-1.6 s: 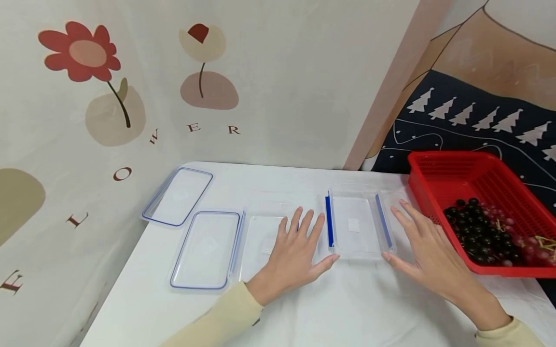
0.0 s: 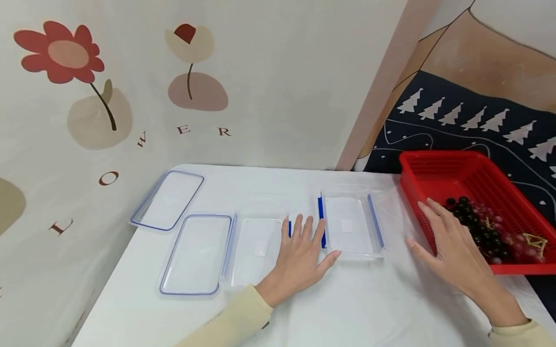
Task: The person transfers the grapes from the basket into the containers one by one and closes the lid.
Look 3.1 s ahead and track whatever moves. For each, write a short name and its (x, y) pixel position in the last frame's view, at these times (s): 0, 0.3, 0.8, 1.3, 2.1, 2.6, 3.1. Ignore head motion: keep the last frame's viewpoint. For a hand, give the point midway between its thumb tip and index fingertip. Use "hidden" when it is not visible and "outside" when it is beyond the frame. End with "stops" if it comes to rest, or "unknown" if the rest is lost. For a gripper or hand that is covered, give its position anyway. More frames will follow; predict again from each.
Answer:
right hand: (408, 224) (412, 223) (426, 220) (438, 218) (450, 214) (468, 215) (487, 212)

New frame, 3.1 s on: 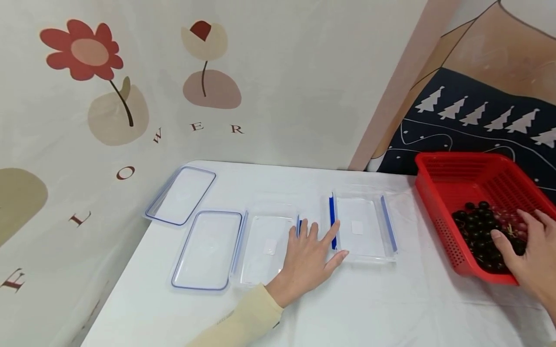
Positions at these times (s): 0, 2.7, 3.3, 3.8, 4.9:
bunch of red grapes: hidden hidden (509, 223) (491, 219) (425, 218)

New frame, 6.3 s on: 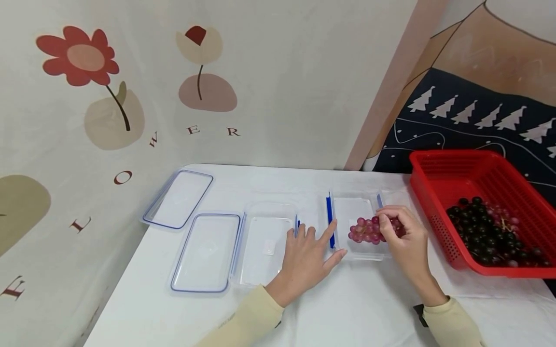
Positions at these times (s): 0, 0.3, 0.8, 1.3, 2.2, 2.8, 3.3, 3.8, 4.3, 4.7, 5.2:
bunch of red grapes: (374, 229) (365, 234) (360, 238) (360, 238) (358, 244) (360, 241) stops
right hand: (374, 218) (365, 222) (355, 225) (357, 229) (353, 240) (350, 235) (362, 228) (390, 215) (413, 205) (425, 206) (437, 201)

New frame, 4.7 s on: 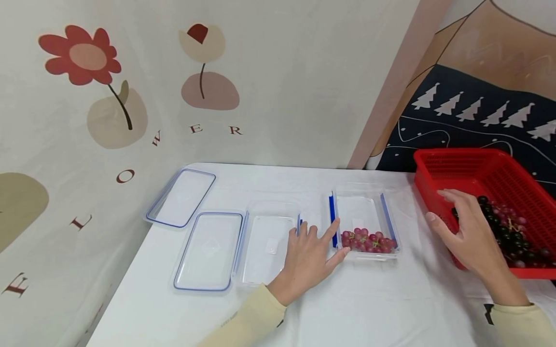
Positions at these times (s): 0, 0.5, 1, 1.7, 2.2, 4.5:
right hand: (429, 205) (442, 200) (451, 195) (464, 194) (476, 193) unknown

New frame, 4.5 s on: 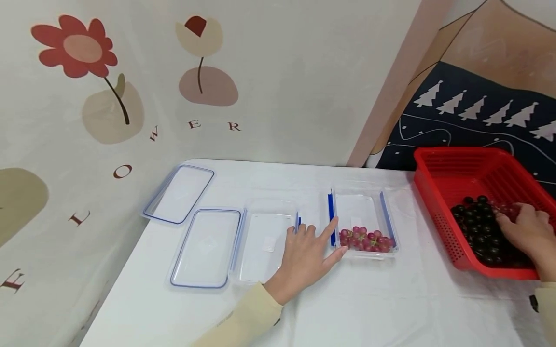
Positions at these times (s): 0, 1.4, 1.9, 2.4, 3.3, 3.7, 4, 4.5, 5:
bunch of red grapes: hidden hidden hidden (524, 195) (479, 192) (451, 196) (434, 197) (398, 200) (374, 209)

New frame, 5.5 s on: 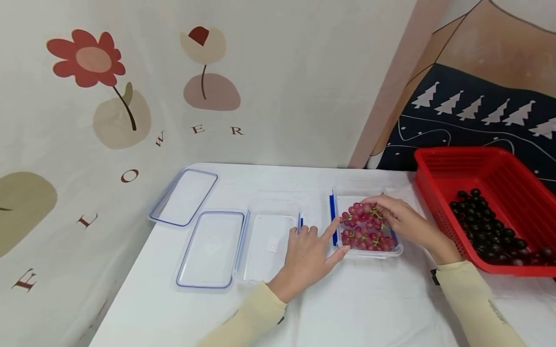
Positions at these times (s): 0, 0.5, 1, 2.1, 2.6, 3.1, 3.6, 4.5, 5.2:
bunch of red grapes: (365, 219) (360, 227) (356, 227) (352, 229) (363, 228) stops
right hand: (361, 209) (356, 221) (351, 219) (338, 225) (345, 222) (364, 213) (402, 207) (444, 208) (468, 208)

